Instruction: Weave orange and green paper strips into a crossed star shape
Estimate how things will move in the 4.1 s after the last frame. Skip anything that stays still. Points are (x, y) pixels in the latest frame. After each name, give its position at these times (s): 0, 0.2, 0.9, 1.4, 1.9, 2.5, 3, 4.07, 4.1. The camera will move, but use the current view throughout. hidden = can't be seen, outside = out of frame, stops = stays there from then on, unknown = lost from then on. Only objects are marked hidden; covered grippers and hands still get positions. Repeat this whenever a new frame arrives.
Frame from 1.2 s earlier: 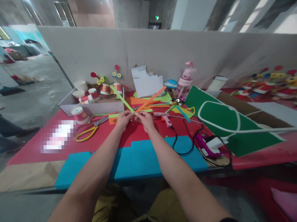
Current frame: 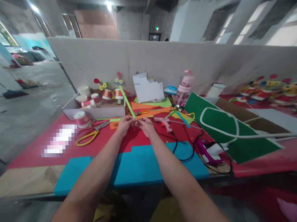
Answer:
green paper strip: (128, 103) (128, 102) (131, 102) (138, 99) (141, 102) (141, 101) (141, 103) (146, 104) (146, 104)
orange paper strip: (152, 112) (140, 124) (122, 128) (116, 118) (118, 121) (117, 118) (117, 116) (118, 111) (119, 110)

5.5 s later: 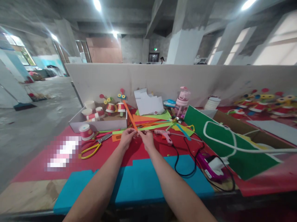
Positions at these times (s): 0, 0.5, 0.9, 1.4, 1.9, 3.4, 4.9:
green paper strip: (153, 127) (153, 126) (124, 138) (125, 143) (121, 125) (122, 125) (125, 121)
orange paper strip: (131, 117) (131, 115) (132, 115) (133, 115) (143, 114) (146, 115) (149, 118)

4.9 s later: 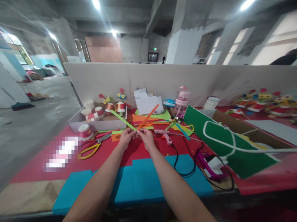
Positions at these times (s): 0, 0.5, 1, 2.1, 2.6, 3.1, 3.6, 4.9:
green paper strip: (124, 121) (128, 117) (130, 116) (135, 114) (141, 112) stops
orange paper strip: (148, 117) (150, 123) (138, 134) (124, 137) (124, 129) (120, 127) stops

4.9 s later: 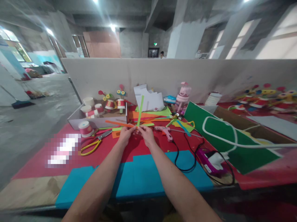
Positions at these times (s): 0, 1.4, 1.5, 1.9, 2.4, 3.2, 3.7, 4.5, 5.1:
green paper strip: (141, 111) (141, 112) (141, 111) (143, 113) (146, 115) (148, 116) (152, 118) (150, 121) (126, 137)
orange paper strip: (121, 124) (120, 124) (121, 124) (122, 120) (123, 119) (124, 118) (132, 116) (131, 114) (133, 112)

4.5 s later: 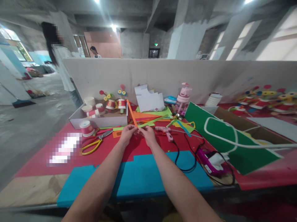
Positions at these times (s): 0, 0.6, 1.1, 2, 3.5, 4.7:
green paper strip: (151, 121) (127, 137) (126, 131) (123, 125) (123, 124) (128, 118)
orange paper strip: (132, 114) (134, 112) (136, 111) (143, 112) (142, 113) (147, 113)

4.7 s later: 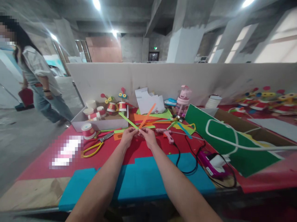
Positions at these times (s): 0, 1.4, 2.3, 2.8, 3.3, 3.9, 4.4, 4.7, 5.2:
green paper strip: (129, 121) (131, 116) (136, 115) (142, 115) (144, 116) (143, 116) (144, 117) (144, 118) (146, 119)
orange paper strip: (148, 116) (152, 124) (127, 137) (125, 129) (124, 129) stops

